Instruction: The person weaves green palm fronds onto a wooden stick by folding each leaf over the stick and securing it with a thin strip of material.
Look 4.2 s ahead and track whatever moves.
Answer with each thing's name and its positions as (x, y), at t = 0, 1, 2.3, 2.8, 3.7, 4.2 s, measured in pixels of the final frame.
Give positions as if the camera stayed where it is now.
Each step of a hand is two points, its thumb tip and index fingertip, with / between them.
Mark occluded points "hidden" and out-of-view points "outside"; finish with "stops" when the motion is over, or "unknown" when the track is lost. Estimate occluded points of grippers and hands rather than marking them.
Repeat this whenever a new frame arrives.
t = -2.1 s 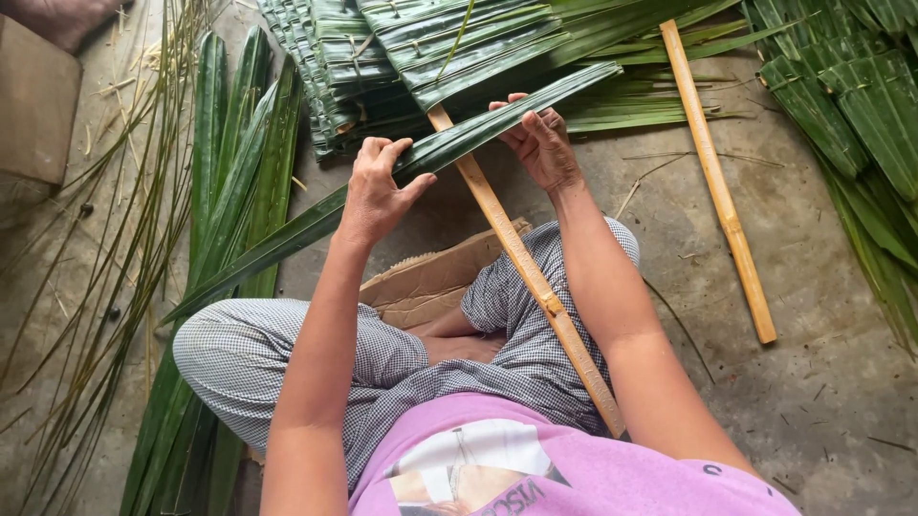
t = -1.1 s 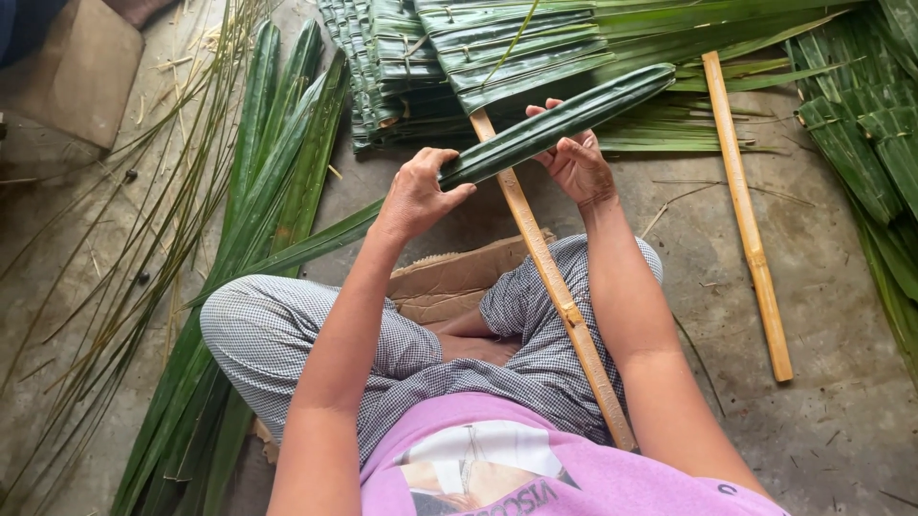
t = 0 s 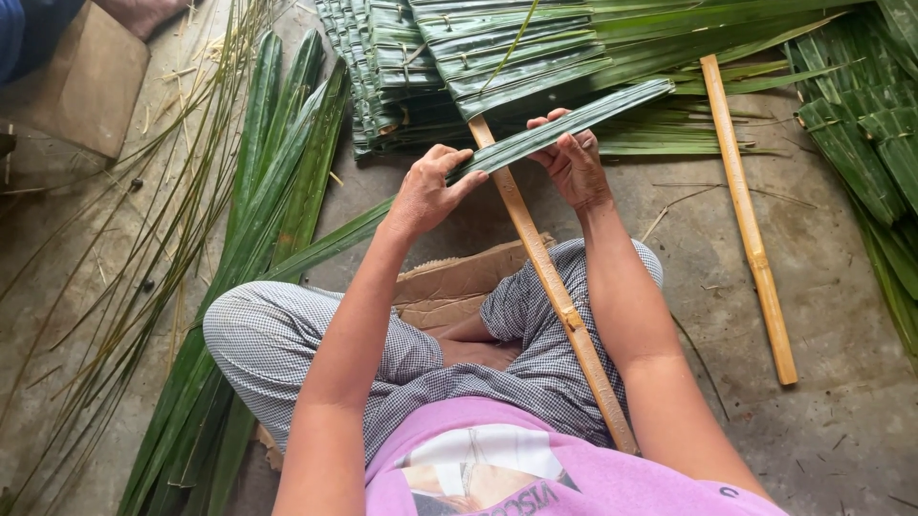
dark green palm fronds: (485, 161) (477, 150) (505, 142) (506, 140) (490, 156) (492, 154)
left hand: (482, 177)/(472, 153) (470, 158)/(460, 123) (504, 170)/(490, 130) (505, 172)/(494, 131) (470, 157)/(470, 149) (472, 147)/(469, 146)
right hand: (563, 135)/(553, 115) (544, 141)/(545, 125) (561, 118)/(558, 126) (569, 113)/(569, 123) (511, 140)/(521, 150) (513, 134)/(520, 146)

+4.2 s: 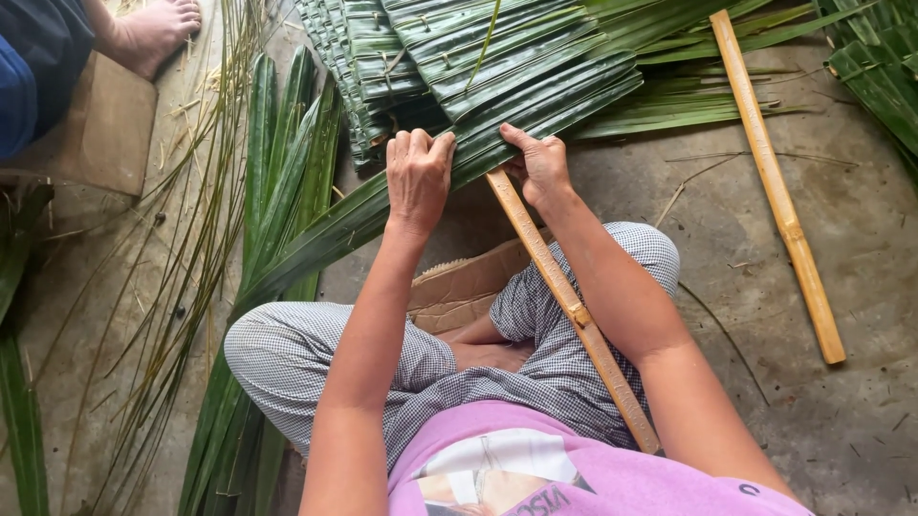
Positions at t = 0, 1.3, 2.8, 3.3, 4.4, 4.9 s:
dark green palm fronds: (476, 146) (533, 120) (527, 110) (526, 105) stops
wooden stick: (554, 274) (554, 274) (545, 252) (543, 255) (541, 274) (542, 276)
left hand: (453, 142)/(450, 141) (476, 131)/(476, 144) (461, 141)/(493, 148) (470, 150)/(491, 155) (446, 111)/(432, 147) (454, 103)/(432, 140)
right hand: (496, 122)/(506, 134) (493, 130)/(499, 138) (554, 83)/(559, 109) (552, 73)/(555, 92) (537, 75)/(536, 90) (535, 75)/(532, 81)

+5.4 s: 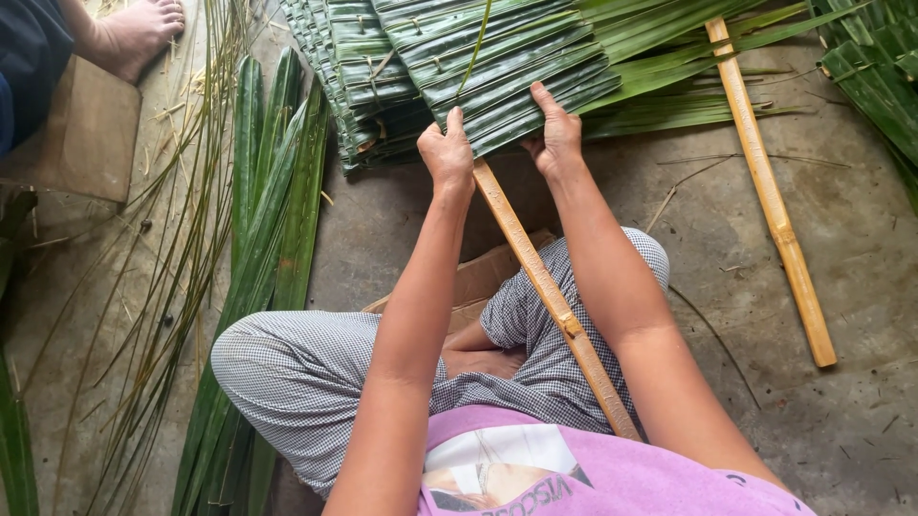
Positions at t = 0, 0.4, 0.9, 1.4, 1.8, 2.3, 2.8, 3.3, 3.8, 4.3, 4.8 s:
dark green palm fronds: (516, 115) (533, 115) (534, 110) (534, 115) (539, 112) stops
woven palm leaf panel: (493, 60) (495, 57) (523, 55) (513, 61) (506, 53) (503, 50) (500, 48) (505, 53) (505, 61) stops
thin binding strip: (478, 43) (478, 43) (473, 66) (494, 29) (499, 77) (505, 84) (507, 87) (499, 92) (487, 92) (481, 96) (478, 94)
left hand: (453, 108)/(437, 142) (461, 115)/(463, 129) (425, 10)/outside (427, 18)/(447, 11) (474, 92)/(467, 97) (471, 94)/(462, 98) (464, 99)/(461, 103) (476, 95)/(461, 103) (465, 144)/(467, 131) (467, 187)/(462, 168) (463, 160)/(464, 156)
right hand: (531, 82)/(530, 94) (488, 103)/(493, 116) (487, 105)/(497, 112) (486, 111)/(491, 114) (487, 107)/(493, 109) (487, 108)/(491, 112) (486, 110)/(490, 112) (489, 111)/(491, 112) (491, 107)/(500, 114) stops

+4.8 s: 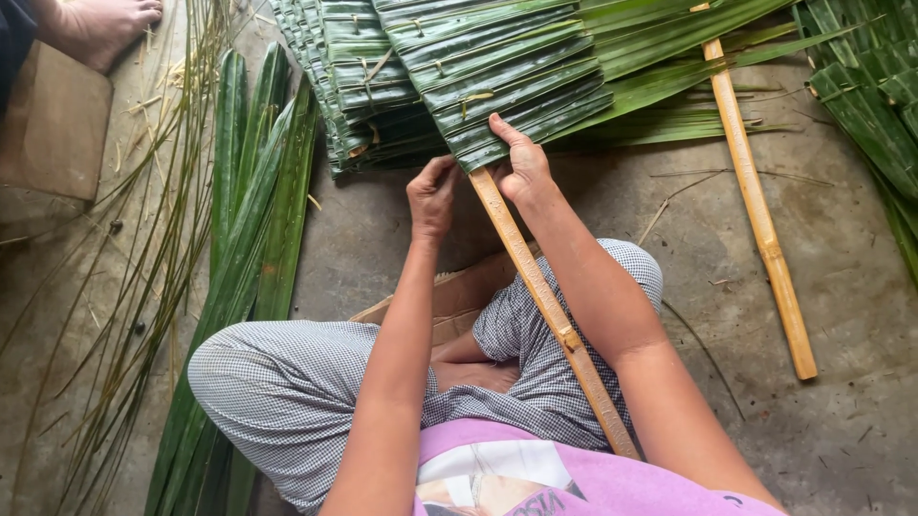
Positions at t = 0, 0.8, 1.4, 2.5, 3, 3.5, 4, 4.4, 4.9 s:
dark green palm fronds: (539, 119) (540, 122) (539, 118) (533, 99) (527, 98) (530, 98) (543, 96) stops
wooden stick: (546, 301) (551, 304) (548, 302) (513, 230) (512, 235) (519, 246) (556, 266) stops
woven palm leaf panel: (499, 69) (500, 73) (499, 70) (492, 50) (485, 47) (482, 41) (496, 42) stops
thin binding strip: (476, 99) (480, 99) (473, 99) (448, 221) (419, 241) (426, 233) (421, 212) stops
left hand: (460, 164)/(461, 160) (472, 163)/(476, 170) (436, 151)/(442, 142) (566, 249)/(571, 243) (576, 262)/(579, 261) (600, 253)/(604, 241) (406, 143)/(403, 133) (262, 200)/(261, 195) (288, 203)/(269, 187)
right hand: (488, 113)/(497, 121) (489, 120)/(498, 129) (491, 115)/(503, 123) (492, 82)/(506, 90) (492, 88)/(505, 93) (494, 71)/(501, 83) (565, 91)/(540, 113) (577, 118)/(573, 118) (580, 123)/(578, 121)

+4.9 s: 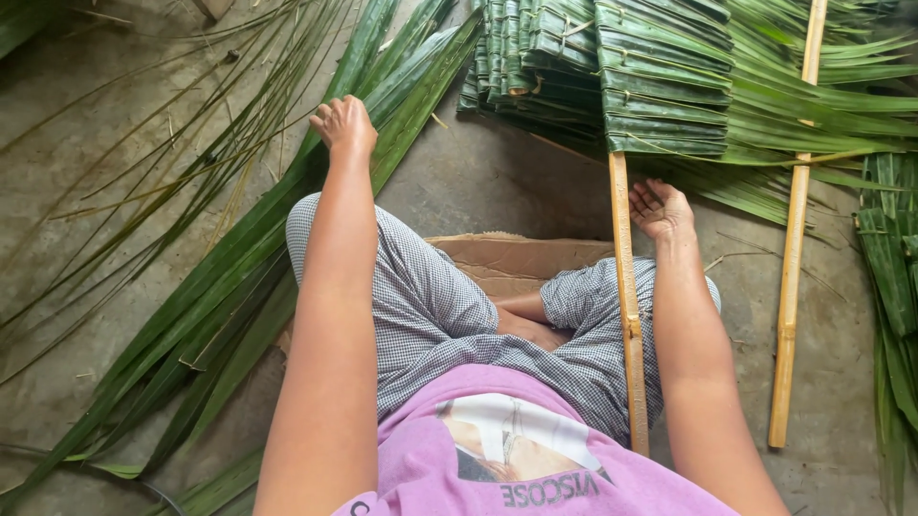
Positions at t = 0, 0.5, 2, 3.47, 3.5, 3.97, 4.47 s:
pair of green palm fronds: (308, 165) (291, 169) (306, 189) (314, 174) (314, 175) (278, 162) (421, 95)
light green palm frond: hidden hidden (287, 168) (348, 66) stops
left hand: (362, 132)/(350, 109) (336, 80)/(336, 75) (389, 134)/(390, 123) (386, 132)/(391, 127) (386, 130)/(390, 125) (333, 46)/(337, 25) (591, 71)/(622, 62)

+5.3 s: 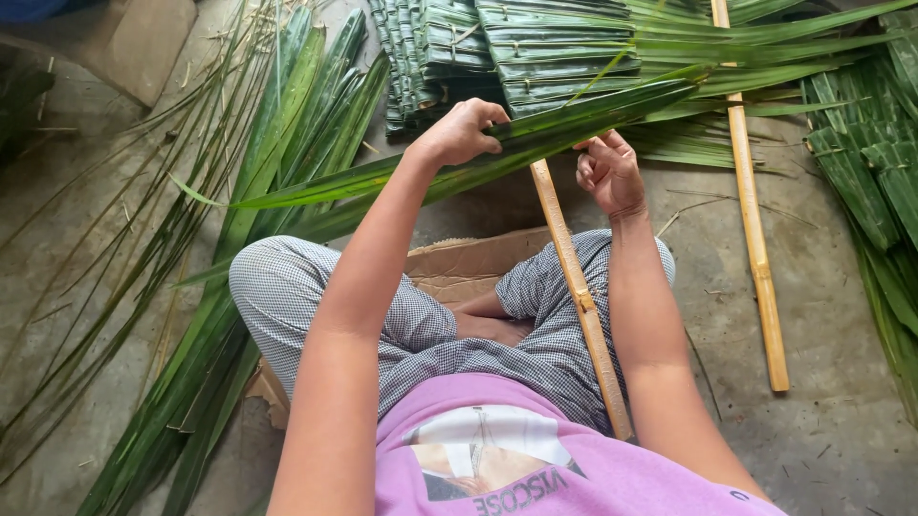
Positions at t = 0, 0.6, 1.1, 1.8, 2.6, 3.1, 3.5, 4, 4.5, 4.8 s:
pair of green palm fronds: (495, 148) (497, 141) (502, 145) (506, 161) (498, 169) (443, 177) (445, 182) (446, 186) (444, 182) (429, 188)
left hand: (499, 152)/(507, 124) (508, 123)/(513, 106) (518, 135)/(533, 109) (522, 148)/(533, 120) (519, 155)/(529, 130) (532, 192)/(525, 150) (534, 191)/(527, 153) (528, 192)/(525, 154) (531, 190)/(525, 155) (511, 175)/(519, 154)
right hand: (589, 148)/(592, 134) (605, 137)/(616, 140) (605, 145)/(619, 120) (587, 147)/(597, 160) (601, 133)/(599, 144) (597, 147)/(596, 147) (597, 145)/(598, 140) (586, 142)/(584, 148) (546, 142)/(551, 157) (542, 144)/(548, 161)

